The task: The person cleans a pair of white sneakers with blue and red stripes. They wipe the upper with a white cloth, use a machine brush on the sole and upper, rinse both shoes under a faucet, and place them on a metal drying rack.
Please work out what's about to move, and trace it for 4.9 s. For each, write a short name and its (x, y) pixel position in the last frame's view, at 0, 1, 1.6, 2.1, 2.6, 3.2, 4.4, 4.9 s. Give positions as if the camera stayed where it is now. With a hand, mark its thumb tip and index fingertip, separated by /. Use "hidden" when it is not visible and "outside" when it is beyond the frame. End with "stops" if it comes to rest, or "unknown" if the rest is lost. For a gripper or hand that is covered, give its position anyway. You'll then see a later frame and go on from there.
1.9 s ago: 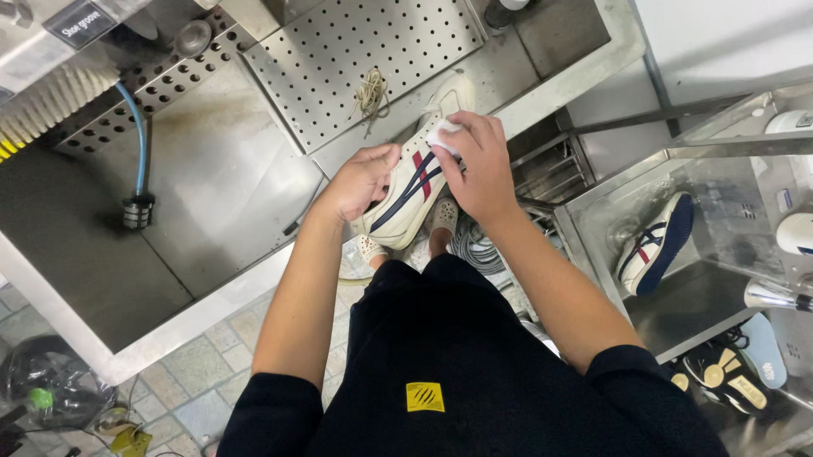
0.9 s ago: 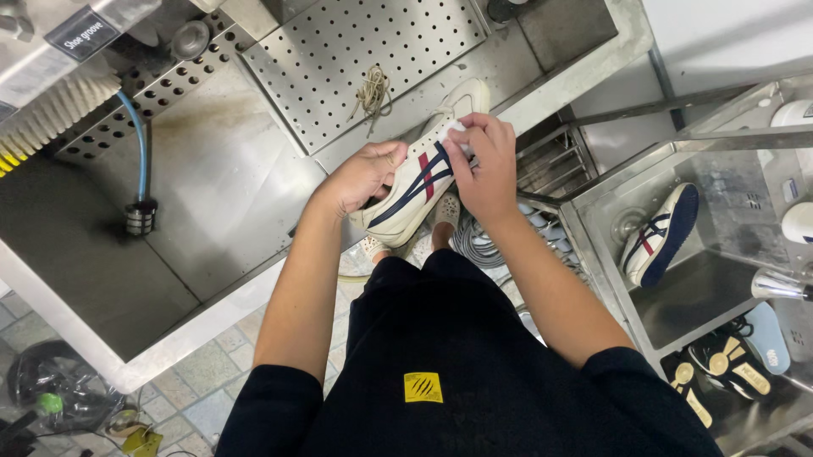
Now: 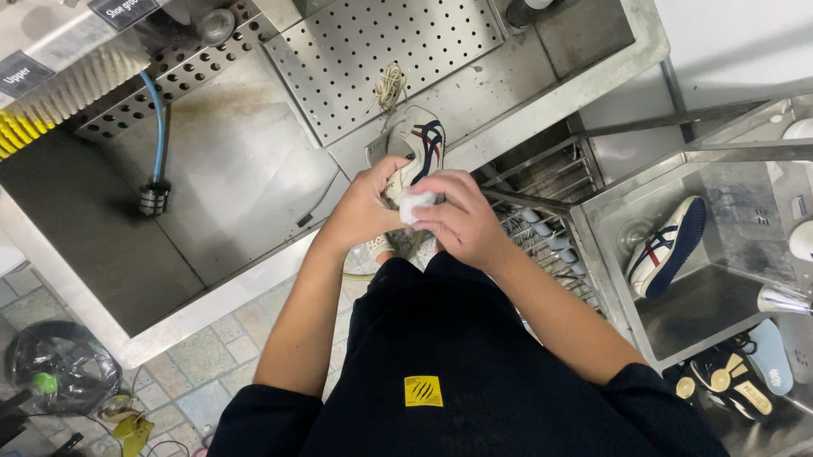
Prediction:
white sneaker with blue and red stripes: (415, 159) (482, 156) (583, 144) (555, 90) (470, 123) (455, 123) (453, 145) (473, 154)
small white cleaning cloth: (415, 204) (642, 189) hidden hidden (629, 166) (493, 146) (481, 154) (579, 164)
left hand: (420, 224)/(415, 171) (429, 278)/(435, 245) (503, 273)/(460, 247) (513, 227)/(479, 205) (427, 214)/(445, 199) (461, 185)/(449, 165) (451, 149)/(457, 158) (458, 174)/(464, 170)
right hand: (420, 226)/(422, 212) (671, 187)/(656, 174) (596, 245)/(599, 251) (629, 195)/(622, 196) (610, 176)/(634, 149) (487, 160)/(498, 134) (471, 173)/(477, 159) (581, 173)/(588, 153)

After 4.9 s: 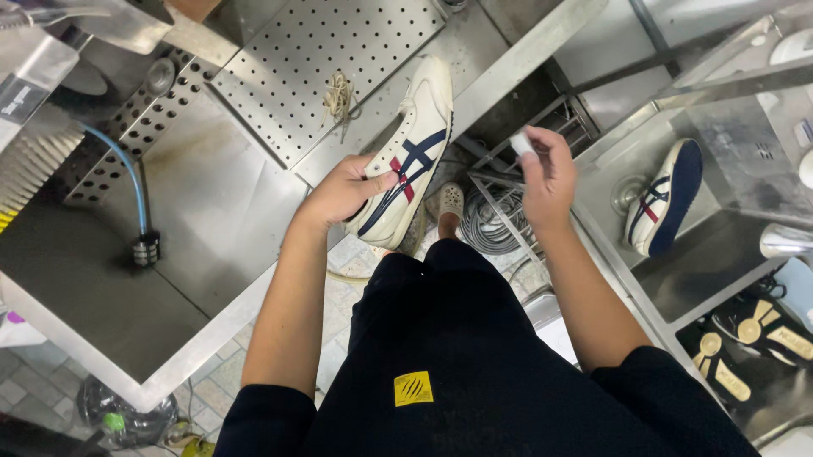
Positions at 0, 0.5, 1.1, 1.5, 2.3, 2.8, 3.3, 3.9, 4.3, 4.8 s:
white sneaker with blue and red stripes: (409, 155) (427, 127) (370, 153) (381, 151) (357, 153) (362, 153) (354, 158) (316, 168) (312, 180) (301, 196)
small white cleaning cloth: (522, 143) (548, 226) (404, 163) (421, 196) (389, 166) (416, 135) (394, 120) (359, 138) (290, 185) (270, 192)
left hand: (396, 178)/(405, 172) (416, 140)/(427, 135) (418, 222)/(399, 196) (377, 162)/(390, 173) (385, 169)/(406, 172) (380, 163)/(397, 173) (358, 169)/(373, 170) (249, 187)/(289, 147) (264, 211)/(293, 173) (289, 219)/(302, 181)
right hand: (526, 152)/(529, 130) (548, 238)/(560, 222) (410, 179)/(408, 164) (428, 210)/(426, 206) (400, 173)/(402, 169) (423, 144)/(427, 141) (404, 129)/(408, 126) (374, 143)/(373, 134) (302, 194)/(298, 192) (287, 196)/(280, 196)

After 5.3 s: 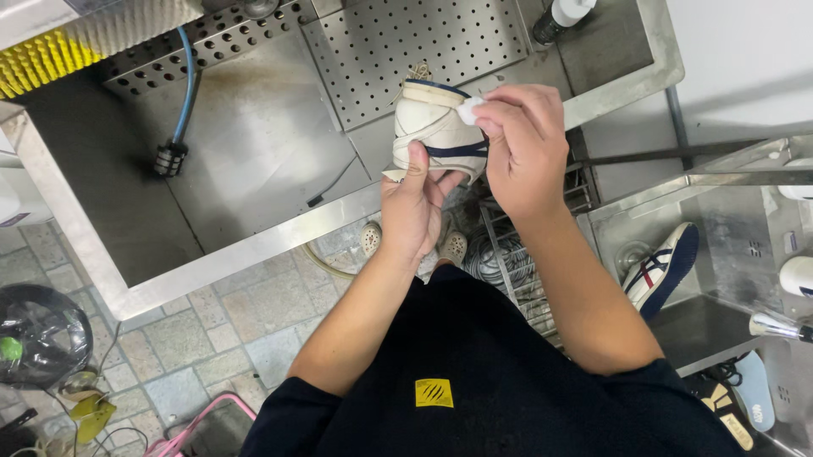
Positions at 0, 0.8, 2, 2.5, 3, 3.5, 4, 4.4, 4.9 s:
white sneaker with blue and red stripes: (436, 132) (413, 196) (399, 180) (410, 183) (409, 183) (406, 185) (403, 181) (405, 157) (401, 140)
small white cleaning cloth: (470, 110) (460, 164) (434, 135) (456, 119) (447, 119) (421, 134) (420, 135) (434, 130) (395, 169)
left hand: (413, 146)/(429, 127) (421, 130)/(434, 144) (423, 104)/(410, 126) (415, 187)/(426, 128) (417, 184)/(430, 123) (402, 175)/(431, 131) (354, 170)/(339, 179) (399, 238)/(362, 196) (394, 222)/(348, 169)
right hand: (479, 116)/(473, 107) (473, 174)/(466, 170) (441, 148)/(440, 140) (453, 131)/(458, 114) (444, 128)/(451, 121) (418, 148)/(424, 141) (425, 142)/(428, 134) (436, 139)/(440, 130) (401, 178)/(404, 171)

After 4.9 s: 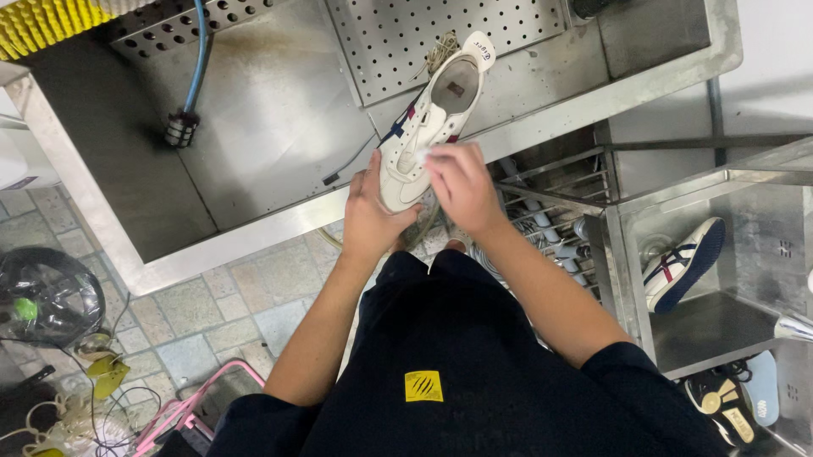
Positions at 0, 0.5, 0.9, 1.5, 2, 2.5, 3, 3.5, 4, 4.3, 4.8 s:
white sneaker with blue and red stripes: (429, 124) (433, 122) (428, 115) (424, 115) (423, 117) (423, 114) (430, 119) (407, 143) (410, 179) (413, 174) (422, 172)
small white cleaning cloth: (423, 156) (429, 158) (434, 169) (429, 170) (424, 192) (422, 173) (426, 176) (457, 152) (467, 150) (467, 169) (510, 163)
left hand: (417, 211)/(372, 153) (425, 214)/(376, 155) (430, 221)/(417, 165) (436, 218)/(426, 179) (429, 207)/(424, 178) (429, 212)/(422, 180) (422, 211)/(429, 157) (447, 225)/(445, 177) (414, 194)/(394, 178) (402, 193)/(393, 181) (419, 206)/(403, 177)
right hand: (429, 166)/(433, 158) (428, 169)/(431, 160) (440, 181)/(443, 172) (432, 185)/(436, 177) (430, 203)/(434, 197) (430, 184)/(433, 179) (432, 183)/(437, 180) (461, 160)/(468, 157) (472, 163)/(480, 157) (467, 182)/(475, 177) (514, 167)/(521, 165)

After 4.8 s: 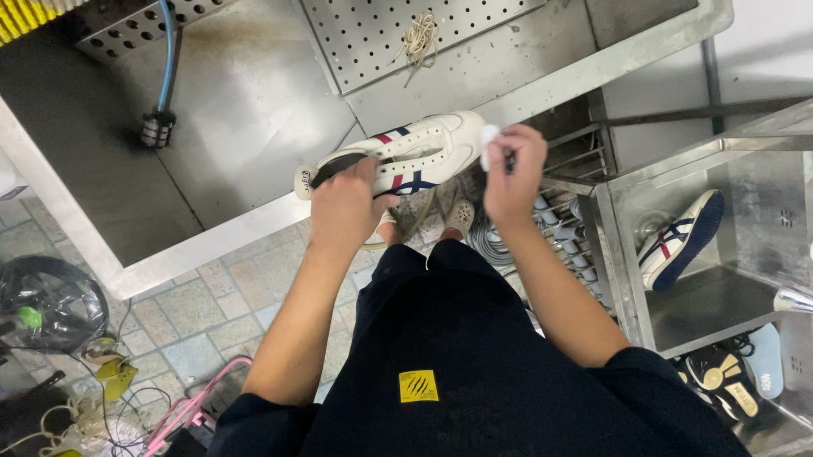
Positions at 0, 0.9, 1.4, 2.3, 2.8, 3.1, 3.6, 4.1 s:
white sneaker with blue and red stripes: (396, 157) (415, 117) (413, 104) stops
small white cleaning cloth: (489, 142) (454, 120) (453, 95) (449, 123) (452, 124) (446, 144) (441, 119) (445, 149)
left hand: (396, 193)/(377, 163) (413, 136)/(383, 118) (421, 120)/(391, 111) (423, 122)/(394, 112) stops
right hand: (493, 146)/(500, 144) (450, 114)/(457, 102) (447, 90)/(461, 81) (441, 120)/(449, 126) (441, 118)/(453, 127) (437, 142)/(453, 149) (441, 122)/(454, 132) (437, 150)/(449, 161)

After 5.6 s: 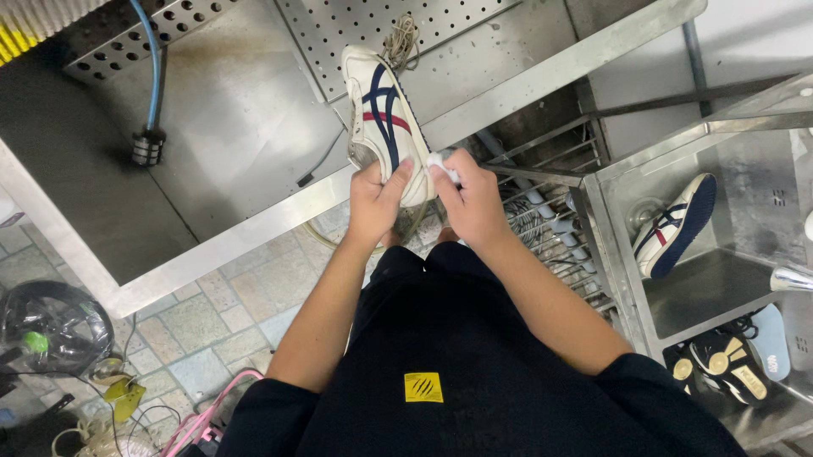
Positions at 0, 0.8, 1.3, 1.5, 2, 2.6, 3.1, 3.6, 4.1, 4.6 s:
white sneaker with blue and red stripes: (385, 124) (384, 121) (386, 120) (383, 119) (385, 122) (387, 123) (389, 123) (378, 112) (334, 115) (200, 152)
small white cleaning cloth: (441, 166) (437, 162) (427, 167) (436, 152) (435, 162) (432, 173) (436, 153) (645, 193) hidden hidden
left hand: (409, 166)/(412, 168) (402, 138)/(411, 141) (401, 136)/(407, 134) (403, 136)/(409, 137) (397, 133)/(402, 131) (394, 128)/(397, 127) (396, 125)/(400, 121) (365, 93)/(369, 88) (354, 139)/(334, 107) (197, 153)/(190, 129)
right hand: (432, 171)/(441, 176) (429, 170)/(432, 151) (425, 171)/(422, 157) (421, 155)/(424, 148) (418, 164)/(420, 156) (421, 169)/(422, 157) (429, 151)/(426, 145) (628, 191)/(643, 188) (671, 199)/(689, 190) unknown

